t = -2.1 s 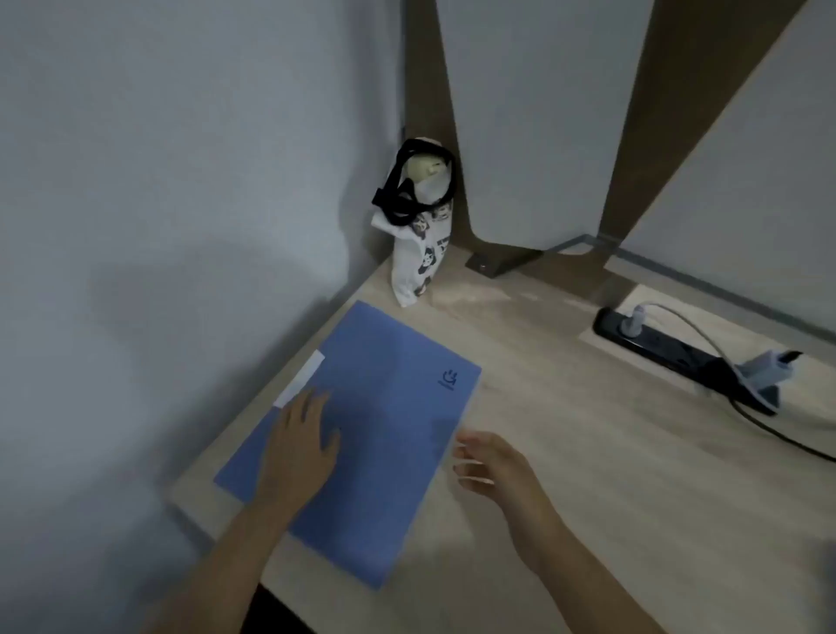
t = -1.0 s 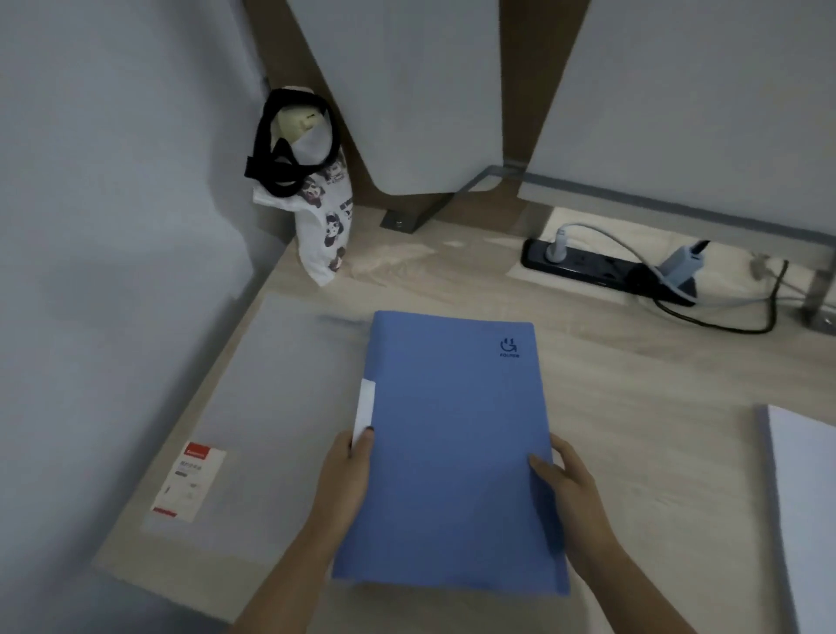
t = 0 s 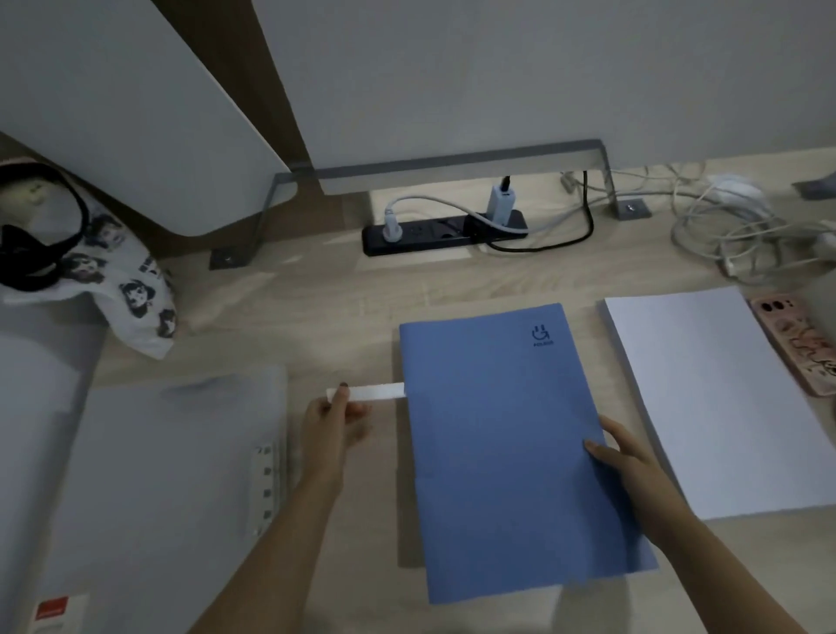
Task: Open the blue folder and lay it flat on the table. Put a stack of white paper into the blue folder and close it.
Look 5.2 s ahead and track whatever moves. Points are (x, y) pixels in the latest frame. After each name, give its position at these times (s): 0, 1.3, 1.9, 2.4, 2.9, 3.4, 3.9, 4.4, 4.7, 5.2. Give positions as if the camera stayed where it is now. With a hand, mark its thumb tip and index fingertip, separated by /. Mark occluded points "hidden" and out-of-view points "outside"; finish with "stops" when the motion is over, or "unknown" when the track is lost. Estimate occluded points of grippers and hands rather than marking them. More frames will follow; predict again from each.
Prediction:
blue folder: (509, 444) (501, 440) (418, 455) (422, 445) (431, 441) (460, 436) (458, 433) stops
white label strip: (367, 392) (386, 404) hidden hidden hidden hidden hidden hidden hidden hidden
left hand: (346, 388)/(351, 400) (427, 395)/(460, 375) (279, 443)/(279, 405) (369, 472)/(375, 437) (413, 465)/(406, 435) (477, 447)/(440, 409) (485, 416)/(447, 376) (628, 399)/(608, 366) (653, 404)/(658, 399) (660, 395)/(676, 384)
right hand: (584, 441)/(574, 415) (493, 414)/(468, 378) (388, 479)/(401, 412) (389, 472)/(413, 455) (421, 452)/(432, 441) (510, 442)/(526, 383) (507, 438)/(522, 393) (696, 397)/(679, 374) (687, 418)/(674, 392) (677, 393)/(670, 377)

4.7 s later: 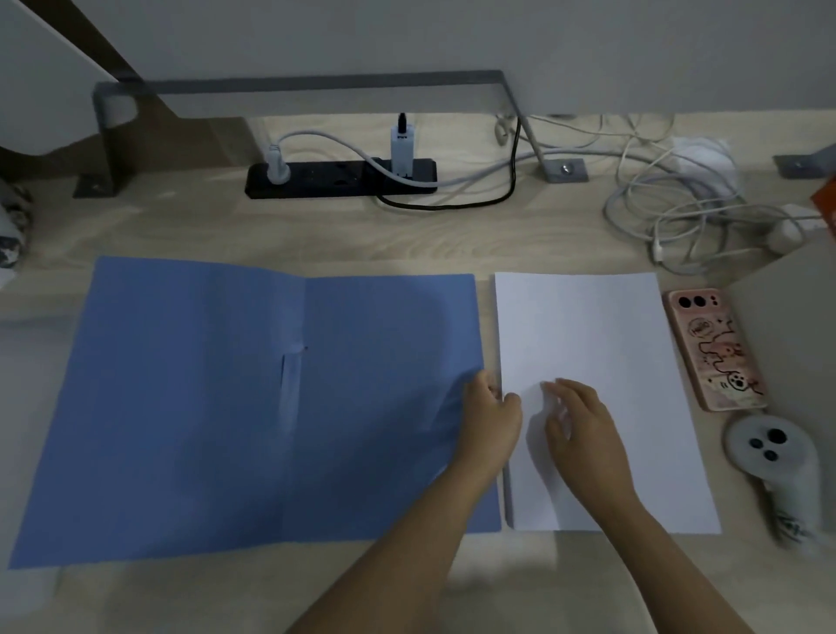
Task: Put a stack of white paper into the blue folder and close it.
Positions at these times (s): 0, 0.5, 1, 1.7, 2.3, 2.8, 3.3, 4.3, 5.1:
blue folder: (293, 405) (293, 405) (293, 405) (293, 405) (293, 405) (293, 405) (293, 405) (303, 403) (332, 412)
stack of white paper: hidden (611, 401) (612, 401) (619, 401) (625, 401) (595, 396) (427, 395) (395, 401) (401, 407)
left hand: (507, 400)/(514, 394) (514, 391)/(536, 381) (526, 397)/(533, 371) (525, 395)/(512, 358) (564, 391)/(545, 367) (524, 393)/(525, 367) (339, 399)/(342, 387) (225, 549)/(236, 550) (285, 457)/(302, 478)
right hand: (550, 419)/(547, 388) (531, 391)/(539, 372) (539, 388)/(543, 370) (558, 391)/(554, 377) (576, 392)/(555, 402) (635, 393)/(633, 362) (495, 448)/(485, 428) (445, 450)/(446, 427) (457, 443)/(448, 442)

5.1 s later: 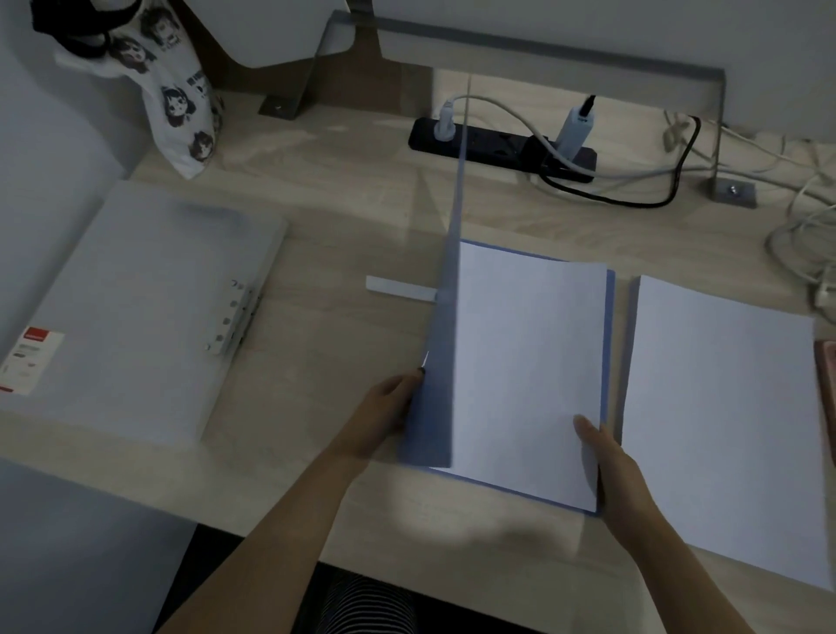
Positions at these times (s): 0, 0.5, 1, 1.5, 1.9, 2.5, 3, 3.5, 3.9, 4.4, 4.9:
blue folder: (451, 359) (529, 369) (500, 370) (474, 375) (480, 375) (481, 377) (480, 377) (482, 376) (483, 379) (480, 376) (476, 388)
white label strip: (401, 289) (401, 289) (401, 289) (401, 289) (401, 289) (401, 289) (401, 289) (401, 289) (378, 302) (376, 306) (379, 322)
left hand: (416, 383)/(432, 405) (433, 384)/(432, 380) (409, 384)/(416, 386) (400, 366)/(382, 367) (405, 373)/(387, 350) (373, 370)/(381, 360) (393, 357)/(392, 380) (405, 334)/(375, 301) (405, 332)/(377, 307) (402, 320)/(375, 326) (392, 326)/(386, 337)
right hand: (574, 420)/(563, 417) (574, 434)/(597, 450) (585, 400)/(587, 392) (532, 407)/(526, 391) (535, 405)/(534, 387) (537, 405)/(533, 386) (536, 407)/(530, 385) (540, 407)/(535, 375) (538, 407)/(536, 381) (544, 407)/(539, 377) (529, 421)/(530, 393)

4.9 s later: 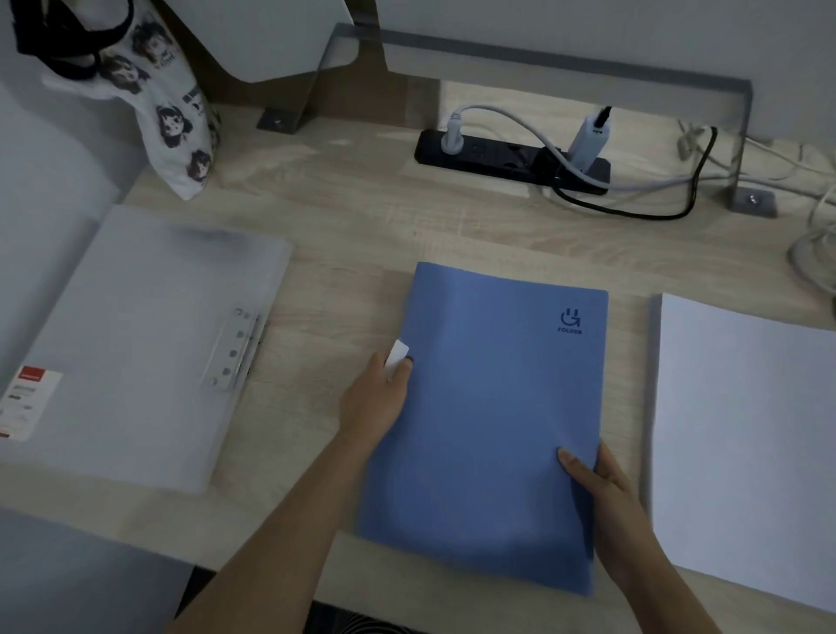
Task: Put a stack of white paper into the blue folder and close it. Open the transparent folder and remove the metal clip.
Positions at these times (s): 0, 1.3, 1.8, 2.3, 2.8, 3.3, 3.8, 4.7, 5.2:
blue folder: (496, 418) (397, 342) stops
white label strip: (396, 357) (315, 319) stops
transparent folder with metal clips: (146, 342) (146, 342) (154, 349) (266, 292) (517, 391) (519, 389) (383, 342) (400, 357) (395, 355)
left hand: (406, 354)/(399, 364) (174, 330)/(141, 296) (82, 339)/(50, 339) (156, 286)/(168, 303) (442, 361)/(431, 368) (472, 349)/(446, 321) (253, 288)/(276, 274) (222, 344)/(236, 340) (217, 284)/(242, 311)
right hand: (555, 454)/(554, 424) (350, 366)/(360, 336) (213, 397)/(247, 354) (352, 334)/(393, 281) (586, 437)/(620, 411) (650, 409)/(629, 364) (342, 353)/(336, 299) (352, 402)/(384, 333) (352, 401)/(382, 332)

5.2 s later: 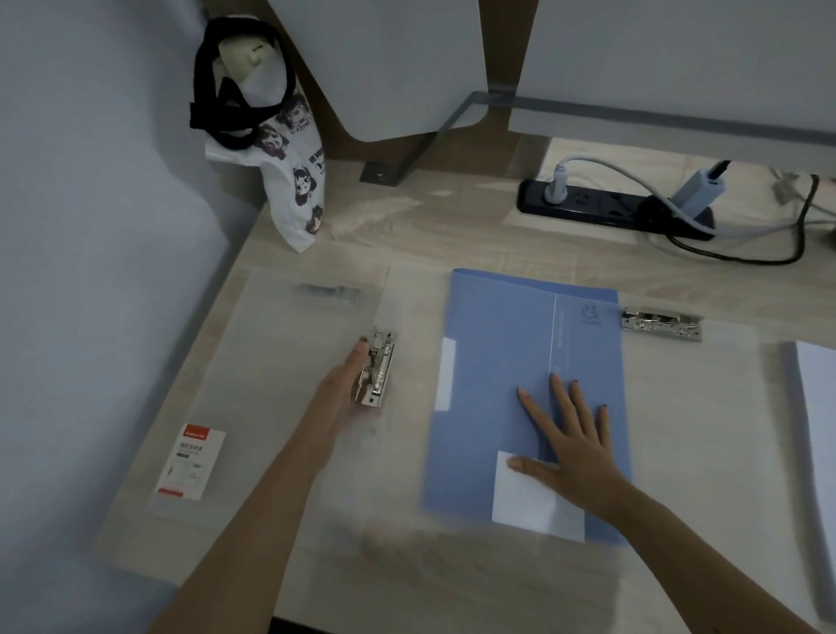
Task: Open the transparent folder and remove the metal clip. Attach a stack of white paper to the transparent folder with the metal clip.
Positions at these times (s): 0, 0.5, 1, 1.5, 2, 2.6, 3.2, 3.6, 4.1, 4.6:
left hand: (367, 342)/(391, 369) (384, 308)/(372, 350) (545, 351)/(535, 331) (605, 377)/(586, 334) (607, 376)/(588, 331) (602, 373)/(584, 332) (834, 485)/(814, 444) (830, 478)/outside outside outside
right hand: (518, 463)/(528, 387) (521, 461)/(534, 388) (623, 382)/(643, 345) (640, 339)/(640, 303) (655, 329)/(649, 307) (733, 334)/(741, 333) outside outside outside outside

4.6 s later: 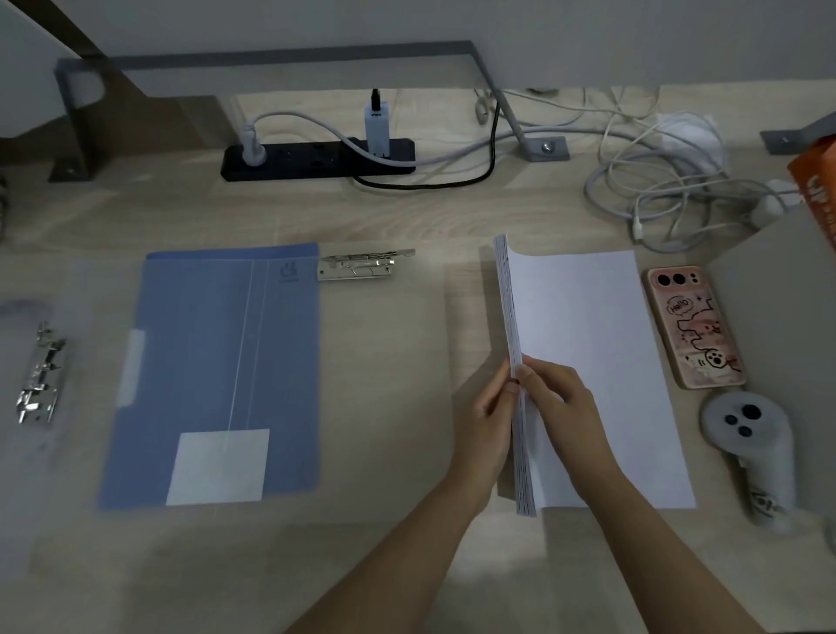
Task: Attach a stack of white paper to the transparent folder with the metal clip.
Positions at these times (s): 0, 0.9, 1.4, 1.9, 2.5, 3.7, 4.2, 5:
stack of white paper: (590, 374) (586, 375) (573, 375) (463, 339) (357, 402) (346, 387) stops
left hand: (516, 381)/(522, 356) (503, 374)/(491, 343) (498, 362)/(488, 351) (368, 334)/(375, 313) (265, 386)/(266, 404) (253, 371)/(249, 384) (283, 381)/(292, 341) (306, 379)/(291, 333)
right hand: (525, 367)/(513, 351) (525, 370)/(513, 370) (532, 372)/(512, 363) (544, 333)/(534, 346) (433, 377)/(430, 399) (425, 360)/(417, 384) (415, 363)/(412, 337) (340, 266)/(329, 234)

